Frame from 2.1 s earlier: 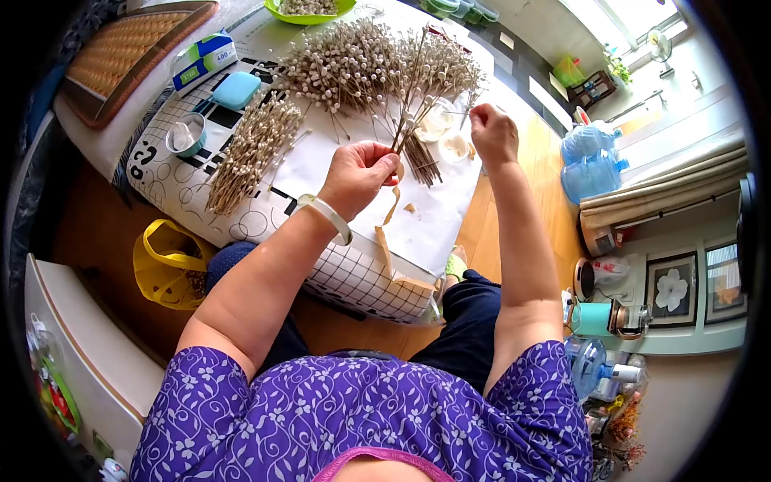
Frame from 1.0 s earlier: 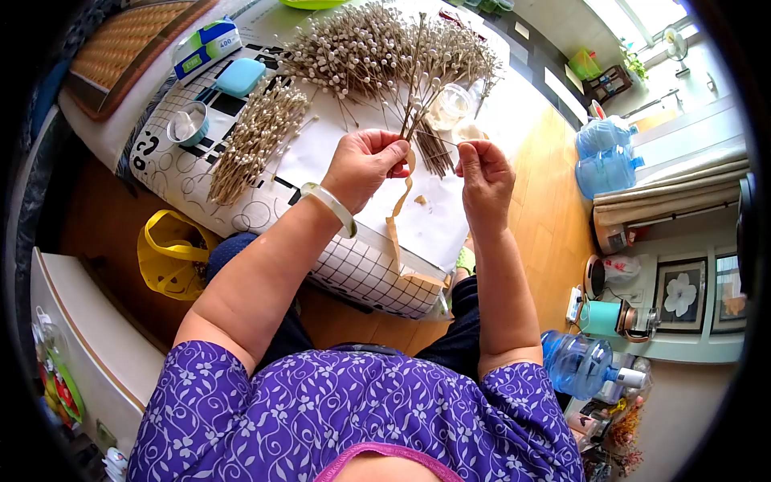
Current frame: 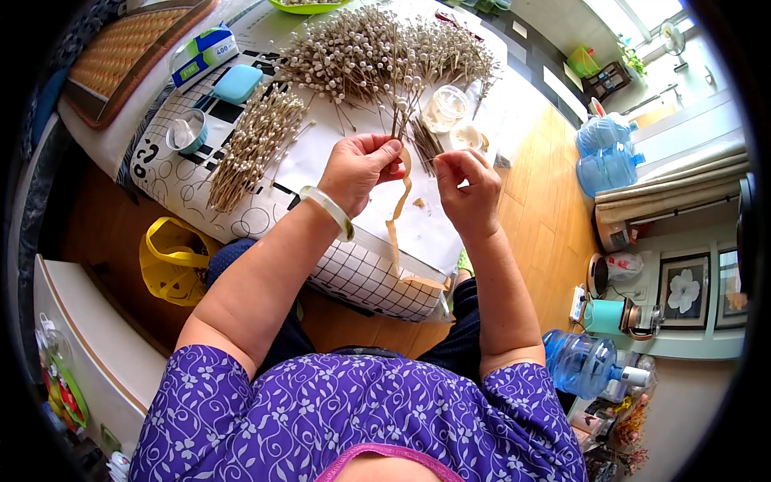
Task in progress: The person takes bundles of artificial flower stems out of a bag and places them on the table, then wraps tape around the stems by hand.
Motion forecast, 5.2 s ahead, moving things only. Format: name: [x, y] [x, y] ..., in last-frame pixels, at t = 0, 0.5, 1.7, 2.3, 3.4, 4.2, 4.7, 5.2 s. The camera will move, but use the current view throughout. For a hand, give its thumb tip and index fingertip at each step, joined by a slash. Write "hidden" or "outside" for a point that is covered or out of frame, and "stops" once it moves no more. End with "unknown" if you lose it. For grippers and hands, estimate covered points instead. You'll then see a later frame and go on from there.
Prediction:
bunch of artificial bud stems: [402, 99] [397, 91] [408, 104] [421, 111] [469, 147] [470, 151] stops
tan floral tape strip: [392, 224] [393, 222] [395, 225] [396, 225] [404, 230] [405, 235] stops
thin glue applicator stick: [423, 149] [406, 156] [425, 154] [473, 144] hidden hidden hidden hidden
left hand: [398, 142]/[401, 144] [396, 139]/[399, 140] [402, 145]/[406, 148] [408, 155]/[414, 158] [423, 184]/[427, 189] [422, 187]/[423, 190] [419, 183]/[419, 187] [416, 192]/[415, 191]
right hand: [441, 164]/[444, 164] [417, 174]/[419, 175] [444, 166]/[444, 168] [479, 154]/[481, 157] [453, 161]/[449, 164] [450, 172]/[448, 168] [435, 172]/[435, 172] [426, 176]/[423, 177]

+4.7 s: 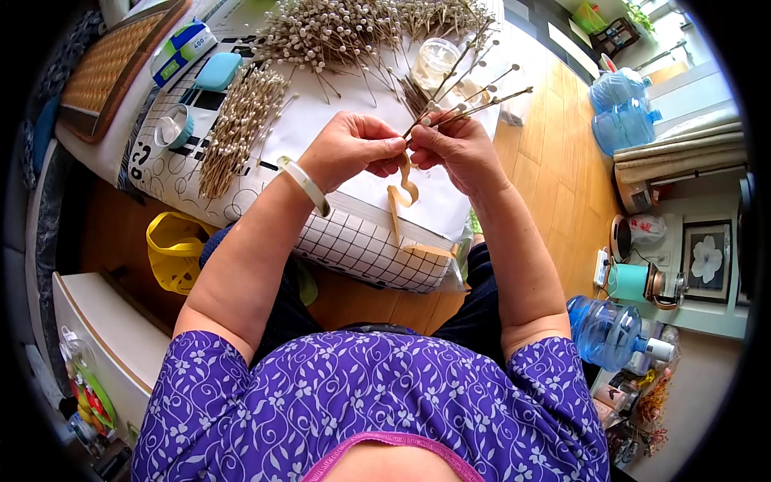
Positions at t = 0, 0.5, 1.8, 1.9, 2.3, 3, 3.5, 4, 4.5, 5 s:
bunch of artificial bud stems: [454, 100] [453, 103] [445, 92] [434, 89] [443, 81] [448, 85] [451, 89] [444, 87] [434, 86] [438, 85]
left hand: [402, 141]/[405, 146] [404, 152]/[404, 151] [387, 138]/[391, 141] [385, 133]/[388, 139] [386, 126]/[389, 133] [389, 136]/[386, 136] [404, 136]/[410, 150] [394, 129]/[403, 147] [396, 133]/[398, 141] [402, 142]/[396, 143]
right hand: [420, 127]/[421, 127] [411, 133]/[410, 134] [398, 139]/[395, 136] [400, 135]/[396, 132] [408, 132]/[404, 132] [405, 122]/[401, 128] [416, 129]/[413, 139] [421, 132]/[414, 134] [418, 123]/[412, 126] [412, 124]/[410, 130]

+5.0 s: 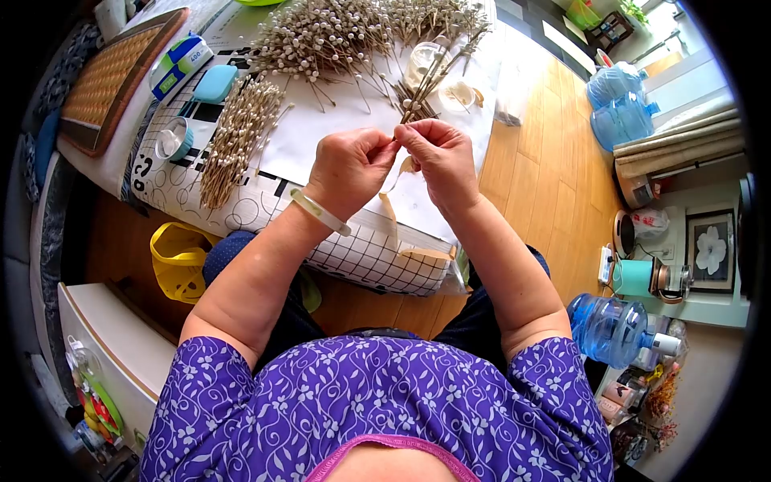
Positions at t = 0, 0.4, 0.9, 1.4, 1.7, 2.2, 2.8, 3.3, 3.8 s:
bunch of artificial bud stems: [426, 89] [428, 86] [423, 87] [438, 90] [425, 87] [419, 91] [409, 92] [401, 89] [385, 94]
tan floral tape strip: [384, 195] [384, 194] [387, 196] [383, 196] [386, 200] [412, 203] [401, 205] stops
left hand: [394, 147]/[388, 149] [396, 141]/[397, 149] [389, 140]/[395, 155] [398, 144]/[397, 153] [400, 147]/[403, 157] [395, 144]/[399, 152] [399, 149]/[403, 157] [402, 147]/[405, 154] [392, 139]/[393, 140]
right hand: [402, 129]/[402, 135] [405, 126]/[406, 133] [403, 135]/[397, 133] [404, 133]/[400, 138] [403, 134]/[400, 139] [412, 133]/[407, 137] [403, 133]/[399, 136] [401, 144]/[398, 146] [389, 156]/[396, 161]

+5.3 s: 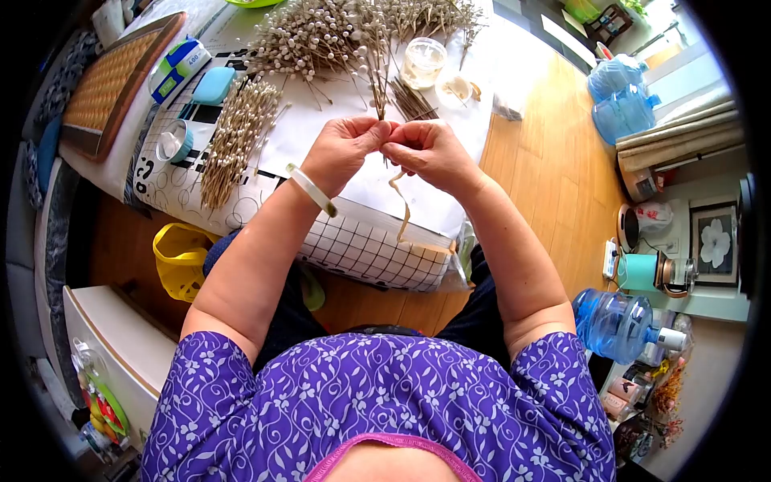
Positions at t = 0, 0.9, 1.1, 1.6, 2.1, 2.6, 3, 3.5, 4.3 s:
tan floral tape strip: [402, 200] [412, 204] [417, 204] [431, 199] hidden hidden hidden hidden [441, 188]
left hand: [388, 129]/[398, 129] [389, 135]/[392, 137] [384, 132]/[389, 135] [390, 137]/[390, 140] [381, 134]/[375, 138] [382, 128]/[386, 131] [384, 131]/[387, 138] [385, 136]/[388, 139] [392, 142]/[394, 143]
right hand: [385, 147]/[388, 153] [380, 157]/[378, 158] [378, 158]/[382, 160] [406, 166]/[397, 143] [370, 157]/[371, 162] [378, 155]/[377, 162] [379, 159]/[377, 166] [384, 153]/[382, 159] [407, 126]/[405, 139]

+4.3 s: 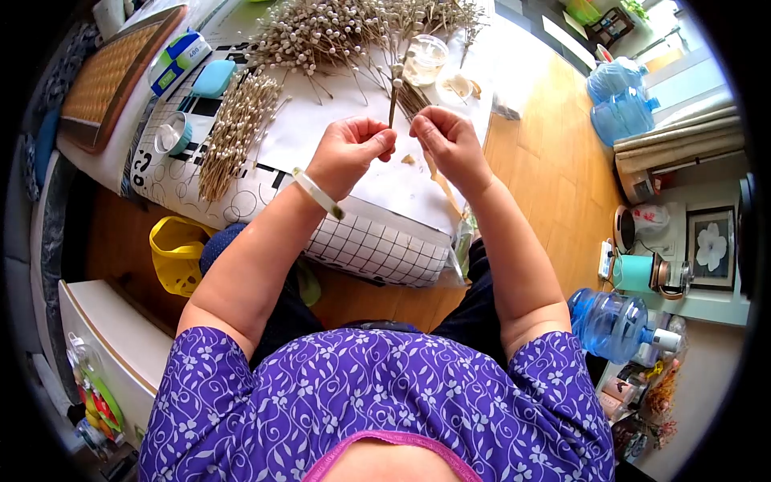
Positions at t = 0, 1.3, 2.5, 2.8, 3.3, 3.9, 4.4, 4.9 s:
bunch of artificial bud stems: [396, 80] [329, 62] [332, 64] stops
thin glue applicator stick: hidden [452, 82] [386, 120] [381, 126] [387, 119] [383, 126] stops
left hand: [393, 137]/[394, 139] [366, 105]/[365, 112] unknown
right hand: [409, 122]/[406, 135] [459, 94]/[460, 89] [405, 138]/[403, 136] [400, 140]/[398, 137] [405, 137]/[402, 136] [402, 141]/[401, 140] stops

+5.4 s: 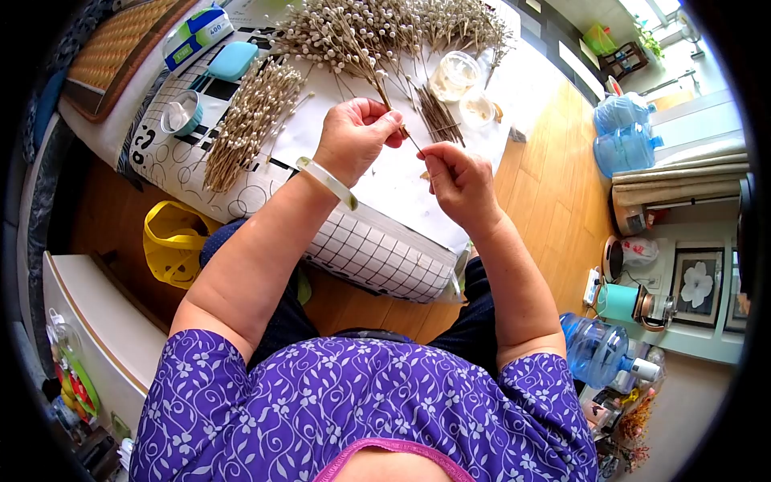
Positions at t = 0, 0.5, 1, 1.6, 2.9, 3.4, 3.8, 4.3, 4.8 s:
bunch of artificial bud stems: [372, 69] [386, 70] [421, 87] [452, 92] [460, 8] hidden hidden hidden hidden
thin glue applicator stick: [414, 143] [484, 108] hidden hidden hidden hidden hidden hidden hidden
single artificial bud stem: hidden hidden hidden hidden hidden hidden [335, 83] [347, 97] [381, 166]
left hand: [399, 113]/[397, 118] [409, 121]/[405, 125] [424, 148]/[417, 149] [437, 164]/[441, 170] [442, 205]/[438, 210] [426, 247]/[423, 243] [415, 277]/[415, 265] [406, 263]/[403, 254] [278, 152]/[269, 148]
right hand: [431, 159]/[427, 159] [488, 114]/[488, 118] [446, 126]/[444, 125] [443, 127]/[438, 139] [484, 41]/[501, 63] [403, 165]/[394, 162] [339, 102]/[351, 100] [352, 113]/[361, 122] [388, 211]/[395, 218]

